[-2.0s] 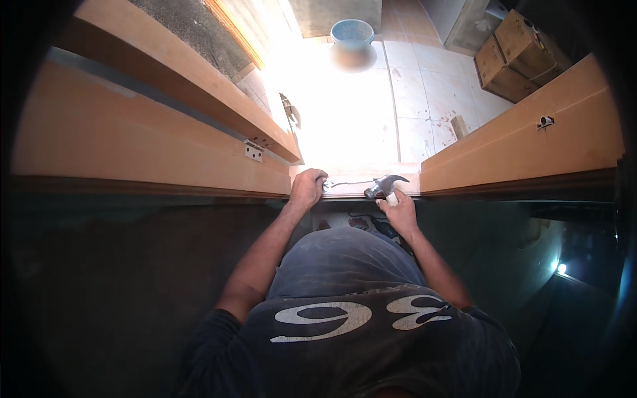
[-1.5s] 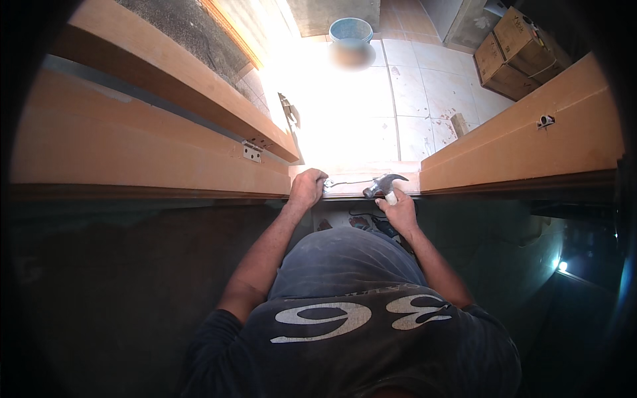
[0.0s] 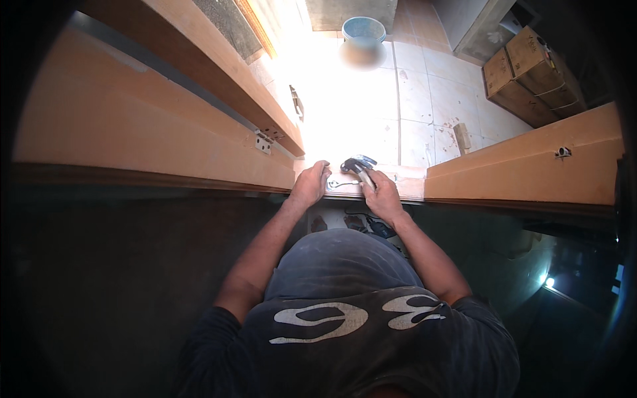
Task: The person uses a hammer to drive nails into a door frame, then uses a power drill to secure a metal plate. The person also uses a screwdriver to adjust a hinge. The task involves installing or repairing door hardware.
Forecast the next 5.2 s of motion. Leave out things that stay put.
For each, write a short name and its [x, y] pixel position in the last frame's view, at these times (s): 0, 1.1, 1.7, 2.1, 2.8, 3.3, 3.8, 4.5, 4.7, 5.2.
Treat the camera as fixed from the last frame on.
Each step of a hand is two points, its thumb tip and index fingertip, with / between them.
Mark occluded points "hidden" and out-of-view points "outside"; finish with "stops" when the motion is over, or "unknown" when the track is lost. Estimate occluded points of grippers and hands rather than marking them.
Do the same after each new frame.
claw hammer with pale handle: [362, 173] [394, 207] [389, 200] [374, 182] stops
small silver screw: [328, 166] [331, 183] [328, 183] hidden hidden hidden [325, 177] stops
left hand: [326, 174]/[325, 164] [329, 189]/[331, 180] [327, 189]/[328, 181] [332, 177]/[325, 178] [330, 180]/[324, 179] [329, 168]/[319, 167] [326, 176]/[323, 181] stops
right hand: [365, 184]/[365, 172] [392, 217]/[396, 204] [379, 203]/[383, 196] [366, 187]/[370, 179] stops

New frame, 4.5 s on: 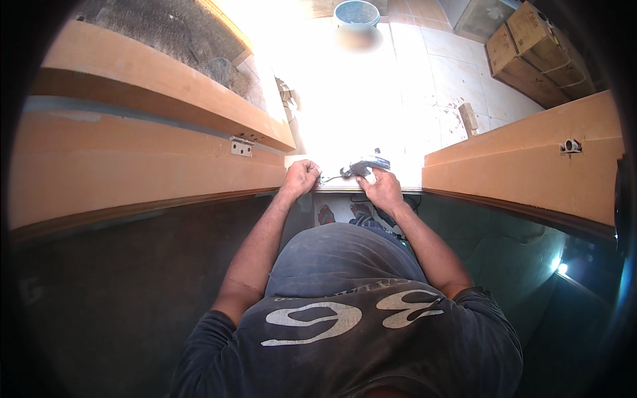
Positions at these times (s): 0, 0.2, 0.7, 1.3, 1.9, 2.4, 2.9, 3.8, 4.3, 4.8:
claw hammer with pale handle: [368, 173] [367, 173] [367, 173] [368, 172] [376, 174] [393, 187] [397, 189] [407, 220] [412, 213] [403, 226]
left hand: [317, 170]/[316, 174] [317, 170]/[317, 173] [319, 170]/[320, 171] [325, 169]/[326, 167] [319, 164]/[322, 164] [325, 167]/[321, 166] [303, 166]/[298, 168] [191, 315]/[188, 316] [198, 312]/[191, 318] [253, 312]/[245, 310]
right hand: [360, 179]/[365, 170] [359, 179]/[366, 171] [358, 179]/[363, 170] [358, 180]/[368, 173] [365, 180]/[371, 169] [382, 192]/[386, 183] [385, 195]/[390, 186] [407, 230]/[407, 224] [412, 223]/[414, 222] [402, 236]/[405, 232]

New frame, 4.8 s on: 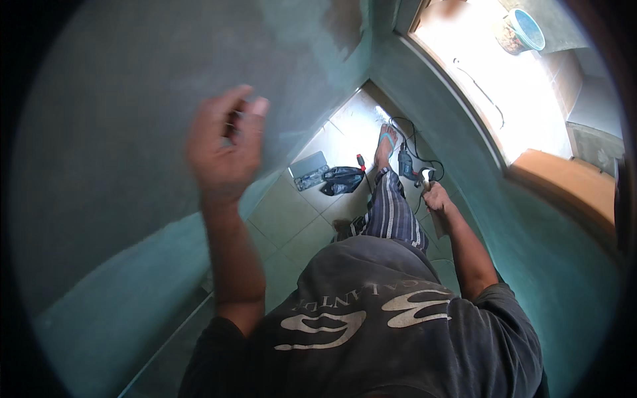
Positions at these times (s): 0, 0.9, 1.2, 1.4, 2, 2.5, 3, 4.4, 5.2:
claw hammer with pale handle: [429, 183] [402, 237] [409, 238] [411, 237] [402, 234] [393, 230] [395, 213] [485, 156] [493, 153]
thin dark nail: hidden hidden hidden hidden [309, 189] [326, 216] hidden [445, 57] [443, 61]
left hand: [259, 105]/[250, 91] [315, 195]/[313, 194] [313, 182]/[313, 183] [313, 183]/[313, 184] [310, 187]/[310, 190] [324, 214]/[324, 214] [348, 170]/[348, 166] [443, 56]/[443, 55] [443, 58]/[443, 59]
right hand: [421, 191]/[424, 190] [399, 243]/[404, 241] [405, 244]/[409, 242] [407, 244]/[410, 243] [397, 239]/[403, 241] [389, 235]/[395, 238] [389, 223]/[392, 222] [478, 165]/[480, 165] [485, 160]/[487, 163]

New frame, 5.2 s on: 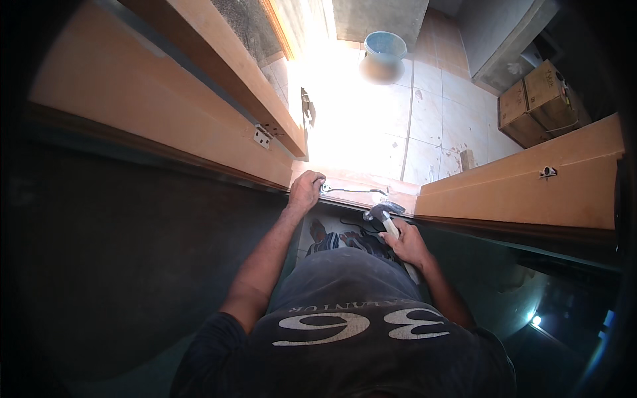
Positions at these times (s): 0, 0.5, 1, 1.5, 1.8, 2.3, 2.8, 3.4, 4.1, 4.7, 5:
claw hammer with pale handle: [388, 223] [388, 221] [365, 197] [337, 184] [337, 183] [365, 189] [375, 198] stops
thin dark nail: [322, 182] [322, 182] [325, 180] [325, 180] [325, 182] [327, 181] [327, 180] [322, 180] [321, 179] [317, 192] [321, 200]
left hand: [320, 181]/[322, 179] [321, 182]/[322, 179] [324, 181]/[323, 178] [326, 181]/[325, 178] [326, 180]/[324, 179] [326, 181]/[328, 178] [325, 181]/[327, 178] [323, 181]/[324, 179] [323, 180]/[324, 179] [315, 194]/[316, 190] [321, 200]/[321, 197]
right hand: [383, 235]/[391, 231] [383, 232]/[389, 226] [365, 212]/[368, 202] [344, 199]/[348, 191] [344, 197]/[346, 189] [364, 203]/[367, 197] [374, 209]/[378, 201] [373, 211]/[377, 207] [372, 211]/[375, 205] [374, 212]/[378, 208] [374, 214]/[377, 210]

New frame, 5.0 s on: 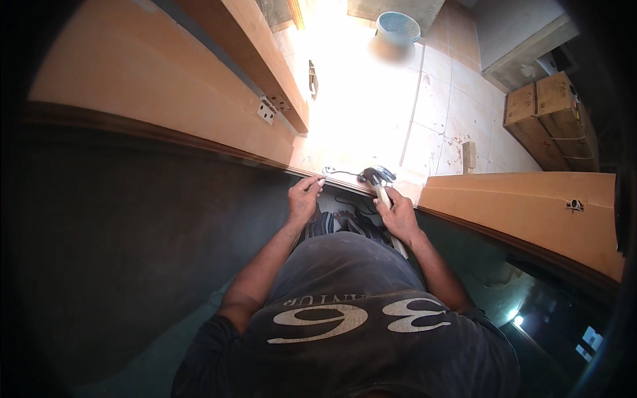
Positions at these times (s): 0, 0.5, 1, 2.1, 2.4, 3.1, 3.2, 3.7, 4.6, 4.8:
claw hammer with pale handle: [380, 189] [381, 190] [382, 188] [339, 184] [335, 183] [374, 178] [381, 183] [385, 196] [397, 205] [403, 213]
thin dark nail: [321, 180] [322, 175] [322, 174] [320, 176] [322, 176] [325, 174] [325, 173] [323, 172] [321, 168] [343, 147]
left hand: [322, 181]/[322, 177] [320, 178]/[321, 173] [320, 178]/[320, 173] [321, 178]/[321, 174] [320, 178]/[320, 175] [328, 178]/[324, 174] [327, 175]/[322, 173] [323, 176]/[319, 174] [323, 171]/[320, 168] [344, 155]/[344, 148]
right hand: [378, 201]/[381, 197] [379, 201]/[382, 197] [379, 201]/[381, 195] [346, 198]/[349, 189] [343, 198]/[346, 189] [370, 193]/[374, 184] [377, 196]/[382, 190] [382, 209]/[385, 200] [393, 216]/[397, 205] [399, 225]/[402, 215]

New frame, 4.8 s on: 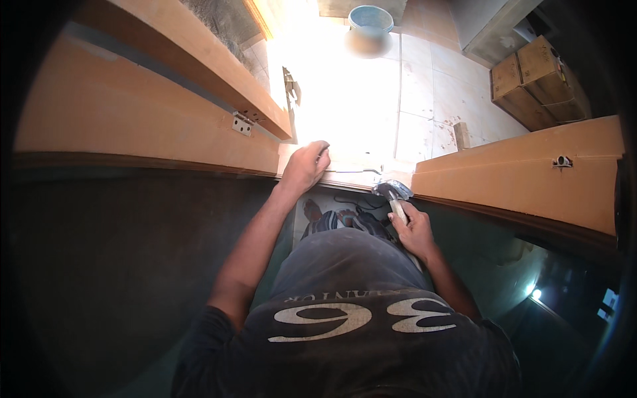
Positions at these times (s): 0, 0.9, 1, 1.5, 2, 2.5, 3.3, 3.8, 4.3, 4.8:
claw hammer with pale handle: [395, 203] [399, 219] [396, 217] [390, 212] [391, 213] [389, 213] [389, 210] [387, 210] [375, 200] [369, 191]
thin dark nail: [325, 147] [352, 161] stops
left hand: [328, 155]/[327, 148] [316, 145]/[319, 141] [301, 150]/[301, 149] [289, 158]/[290, 159] [298, 162]/[294, 161] [308, 158]/[310, 158] [310, 162]/[310, 159] stops
right hand: [393, 216]/[395, 205] [394, 228]/[396, 220] [391, 226]/[393, 218] [387, 222]/[389, 214] [387, 223]/[389, 215] [386, 222]/[388, 217] [385, 219]/[387, 214] [384, 218]/[386, 212] [372, 212]/[375, 205] [366, 203]/[369, 190]

